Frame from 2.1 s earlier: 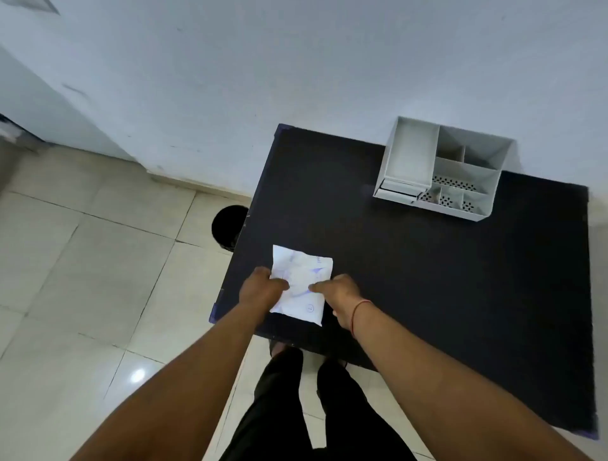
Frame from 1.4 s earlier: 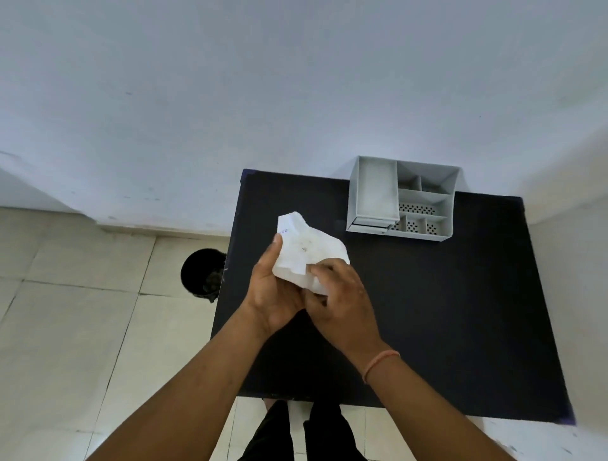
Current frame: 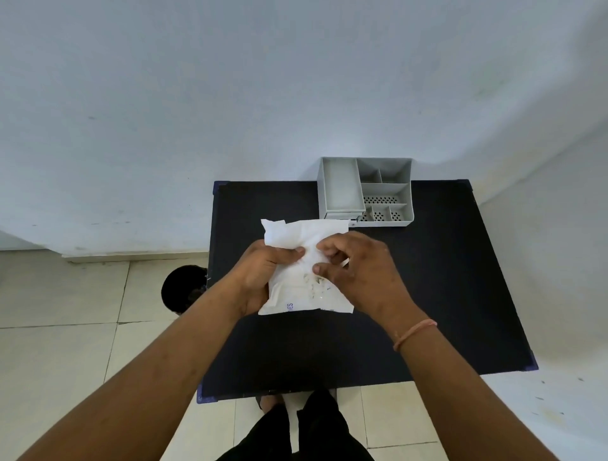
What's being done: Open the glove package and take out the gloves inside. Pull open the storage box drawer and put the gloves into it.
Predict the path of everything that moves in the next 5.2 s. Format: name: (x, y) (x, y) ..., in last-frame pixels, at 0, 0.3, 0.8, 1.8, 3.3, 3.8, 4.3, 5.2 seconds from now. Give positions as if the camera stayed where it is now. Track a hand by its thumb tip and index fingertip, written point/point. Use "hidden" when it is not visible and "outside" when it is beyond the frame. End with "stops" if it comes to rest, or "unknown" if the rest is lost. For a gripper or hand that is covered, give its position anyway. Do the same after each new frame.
white paper glove package: (305, 266) (303, 269) (297, 270) (316, 247) (354, 288) (344, 286) (314, 294) (277, 296)
folded white gloves: hidden hidden hidden hidden hidden hidden (376, 286) (337, 256)
left hand: (305, 255)/(309, 246) (309, 250)/(310, 251) (300, 242)/(302, 243) (260, 236)/(312, 243) (342, 279)/(335, 262) (325, 262)/(329, 261) (276, 279)/(276, 279) (328, 238)/(351, 251)
right hand: (317, 267)/(320, 250) (309, 273)/(312, 259) (308, 270)/(311, 267) (347, 239)/(361, 190) (405, 288)/(394, 277) unknown

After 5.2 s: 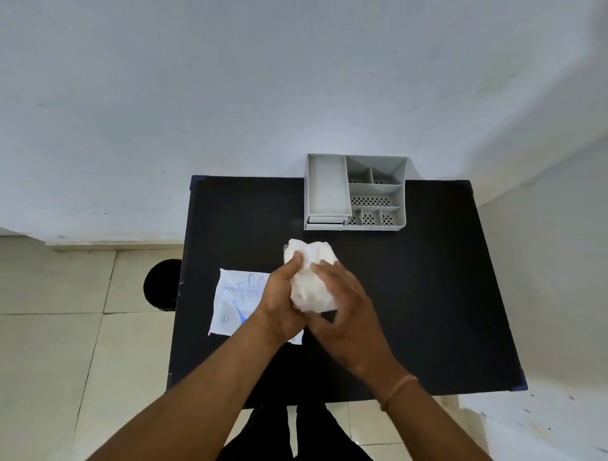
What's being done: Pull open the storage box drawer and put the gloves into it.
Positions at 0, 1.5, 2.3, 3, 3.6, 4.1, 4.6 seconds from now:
folded white gloves: (311, 275) (396, 246) (365, 243) (331, 230) (329, 232) stops
small gray storage box drawer: (325, 226) (329, 224) (325, 239) stops
left hand: (302, 253)/(329, 266) (331, 224)/(326, 222) (327, 252)/(326, 254) (308, 259)/(315, 255) (312, 257)/(312, 256) (316, 251)/(311, 253) (315, 252)/(313, 253)
right hand: (316, 305)/(323, 265) (399, 268)/(394, 252) (369, 257)/(366, 247) (324, 241)/(335, 234) (339, 237)/(338, 235) (340, 239)/(345, 233) (347, 243)/(343, 241)

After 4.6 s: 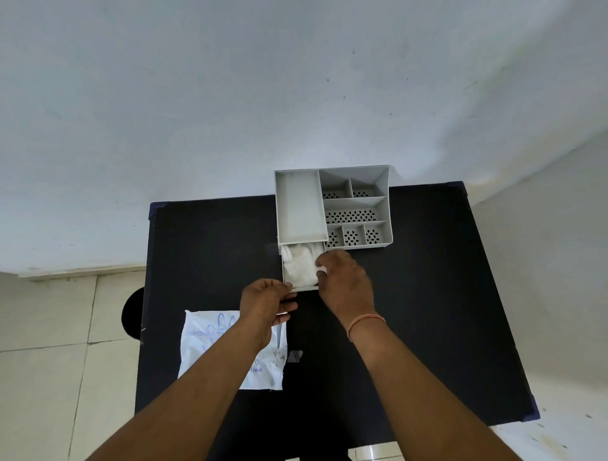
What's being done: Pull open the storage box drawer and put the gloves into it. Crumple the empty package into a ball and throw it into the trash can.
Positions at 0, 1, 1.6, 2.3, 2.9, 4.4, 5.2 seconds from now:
folded white gloves: (302, 264) (304, 250) hidden hidden hidden (314, 250) hidden
small gray storage box drawer: (303, 268) (305, 252) (303, 249) (300, 252) (301, 250) (309, 253) (300, 252)
left hand: (289, 286)/(285, 288) (292, 262)/(270, 219) (288, 256)/(266, 209) (250, 353)/(215, 331) (280, 260)/(281, 234) (304, 262)/(298, 261) (264, 278)/(259, 266)
right hand: (324, 272)/(320, 269) (328, 266)/(329, 248) (324, 254)/(325, 235) (256, 324)/(259, 302) (309, 250)/(305, 250) (309, 257)/(309, 257) (296, 270)/(296, 264)

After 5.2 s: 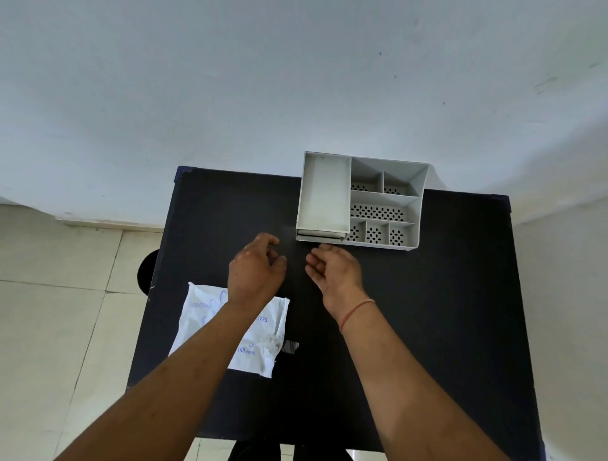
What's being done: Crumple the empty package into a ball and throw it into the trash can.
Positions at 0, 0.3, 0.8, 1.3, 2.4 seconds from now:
white paper glove package: (231, 330) (228, 331) (202, 322) (60, 316) (157, 271)
left hand: (278, 258)/(274, 245) (223, 306)/(214, 294) (217, 341)/(194, 304) (52, 329)/(49, 317) (121, 268)/(124, 266)
right hand: (311, 256)/(312, 250) (250, 325)/(256, 297) (209, 322)/(206, 318) (44, 316)/(54, 283) (154, 265)/(160, 264)

